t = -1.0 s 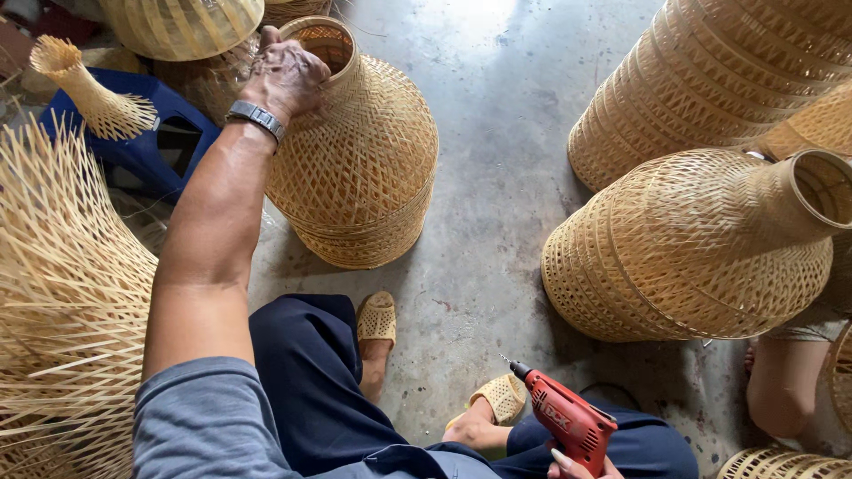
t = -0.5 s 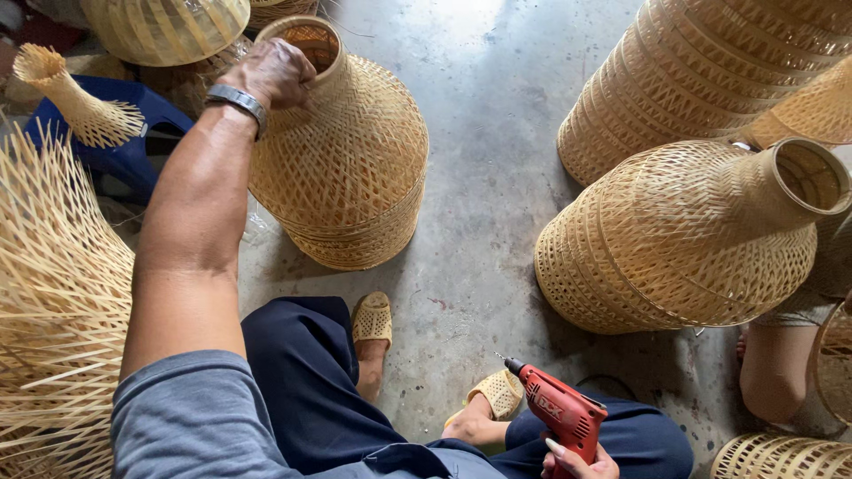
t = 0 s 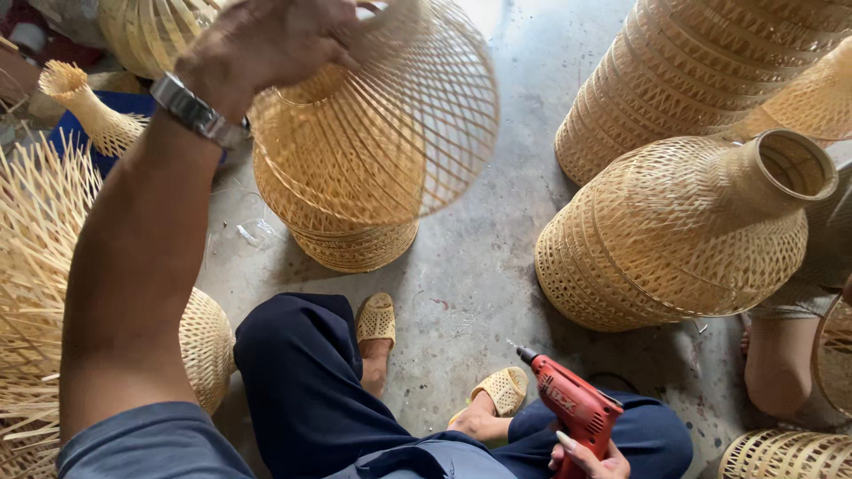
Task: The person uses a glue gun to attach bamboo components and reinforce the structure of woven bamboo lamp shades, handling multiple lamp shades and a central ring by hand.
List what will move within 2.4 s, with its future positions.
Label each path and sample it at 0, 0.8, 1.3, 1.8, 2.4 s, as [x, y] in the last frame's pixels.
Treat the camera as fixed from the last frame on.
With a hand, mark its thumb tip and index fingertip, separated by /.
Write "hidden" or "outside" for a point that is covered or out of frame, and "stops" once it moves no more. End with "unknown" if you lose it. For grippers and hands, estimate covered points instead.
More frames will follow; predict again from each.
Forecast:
woven bamboo lamp shade: [377, 106] [525, 220] [488, 310] [466, 327] [466, 320]
red electric drill: [576, 404] [695, 461] [583, 412] [531, 379] [516, 376]
left hand: [348, 58]/[352, 46] [487, 262]/[482, 266] [477, 292]/[477, 293] [466, 298]/[461, 291] [457, 297]/[461, 295]
right hand: [563, 439]/[564, 423] outside/[673, 460] [555, 451]/[577, 419] [515, 418]/[543, 381] [504, 413]/[529, 372]

